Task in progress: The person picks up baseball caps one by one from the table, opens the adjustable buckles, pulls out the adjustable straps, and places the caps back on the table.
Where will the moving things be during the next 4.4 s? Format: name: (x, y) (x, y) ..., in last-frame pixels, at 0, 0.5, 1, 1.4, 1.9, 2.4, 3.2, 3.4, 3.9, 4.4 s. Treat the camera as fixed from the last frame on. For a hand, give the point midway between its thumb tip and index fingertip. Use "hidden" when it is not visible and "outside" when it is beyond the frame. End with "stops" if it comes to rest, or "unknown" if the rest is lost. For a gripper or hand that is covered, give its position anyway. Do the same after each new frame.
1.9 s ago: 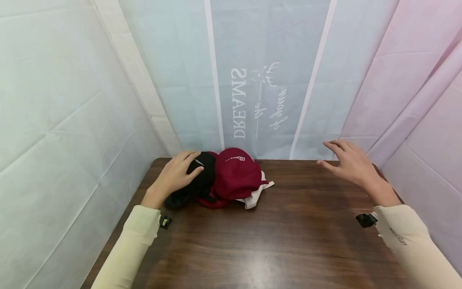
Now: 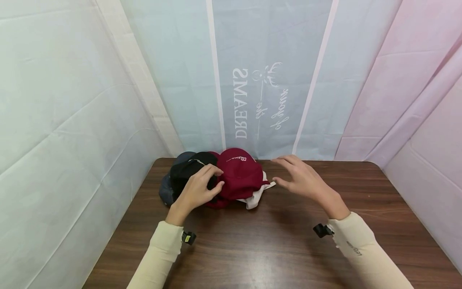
burgundy baseball cap with white lettering: (240, 173) (240, 173) (240, 173) (239, 173) (240, 171) (241, 170) (245, 168) (247, 168) (253, 170) (261, 175)
left hand: (225, 180) (232, 187) (233, 189) (232, 187) (231, 178) (232, 169) (233, 162) (234, 161) (239, 159) (244, 161)
right hand: (276, 171) (265, 180) (259, 186) (259, 185) (261, 178) (262, 168) (269, 160) (271, 159) (278, 158) (287, 161)

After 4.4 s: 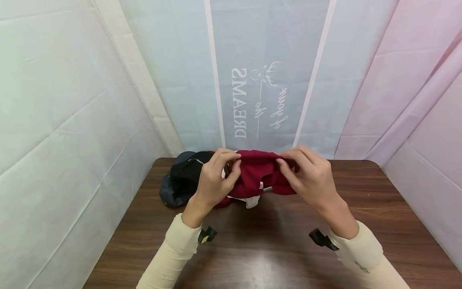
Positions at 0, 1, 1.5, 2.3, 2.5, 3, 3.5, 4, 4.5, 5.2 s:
burgundy baseball cap with white lettering: (259, 173) (265, 189) (268, 190) (278, 185) (280, 185) (279, 185) (278, 189) (265, 209) (266, 203) (263, 206)
left hand: (243, 160) (249, 168) (253, 170) (277, 197) (281, 201) (278, 197) (275, 190) (268, 184) stops
right hand: (285, 160) (289, 170) (288, 172) (288, 169) (289, 168) (289, 168) (288, 165) (285, 173) (279, 180) (273, 182)

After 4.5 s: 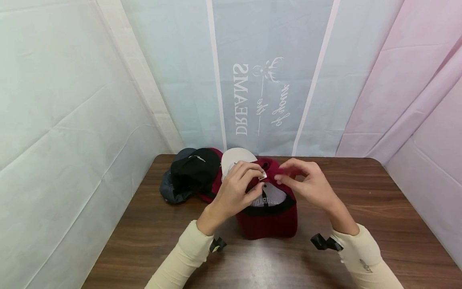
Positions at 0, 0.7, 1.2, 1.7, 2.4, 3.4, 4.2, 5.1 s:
burgundy baseball cap with white lettering: (268, 201) (265, 204) (265, 209) (270, 209) (269, 209) (269, 210) (261, 210) (261, 212)
left hand: (266, 181) (267, 180) (268, 176) (267, 177) (259, 174) (264, 178) (262, 181) (256, 181)
right hand: (281, 178) (274, 180) stops

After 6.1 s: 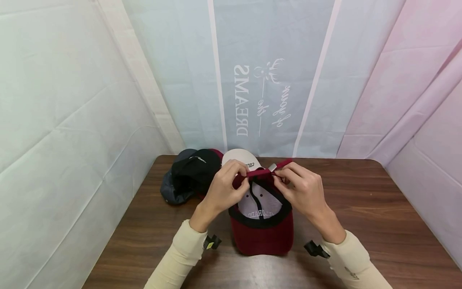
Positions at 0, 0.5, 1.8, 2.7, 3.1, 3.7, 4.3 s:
left hand: (249, 178) (267, 176) (261, 177) (254, 174) (253, 175) (260, 184) (262, 178)

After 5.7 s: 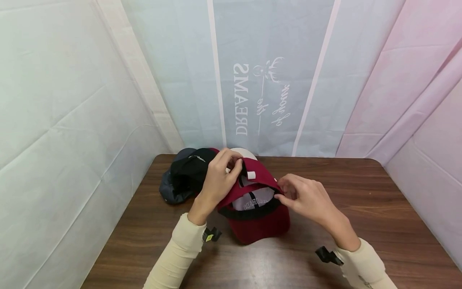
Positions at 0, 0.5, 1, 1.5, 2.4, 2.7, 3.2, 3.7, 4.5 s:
burgundy baseball cap with white lettering: (256, 201) (258, 195) (274, 183) (291, 173) (317, 162) (324, 162) (331, 166) (330, 172) (327, 179)
left hand: (245, 160) (245, 159) (258, 163) (279, 169) (310, 170) (318, 171) (329, 178) (334, 188) (335, 200)
right hand: (283, 195) (293, 199) (315, 189) (332, 179) (356, 163) (363, 162) (371, 164) (367, 171) (362, 182)

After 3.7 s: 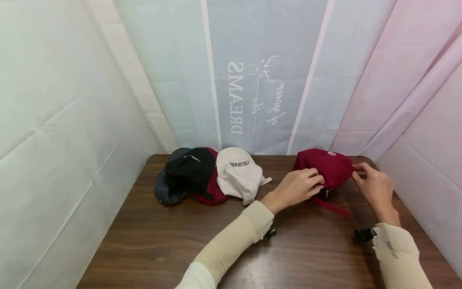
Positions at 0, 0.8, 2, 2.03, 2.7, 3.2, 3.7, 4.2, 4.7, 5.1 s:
burgundy baseball cap with white lettering: (325, 170) (321, 178) stops
left hand: (328, 187) (330, 198) (307, 186) (306, 185) (290, 181) (273, 180) (251, 181) (244, 183) (242, 180) (242, 176)
right hand: (361, 169) (356, 180) (331, 170) (329, 170) (298, 175) (283, 180) (272, 181) (265, 182) (263, 182) (264, 178)

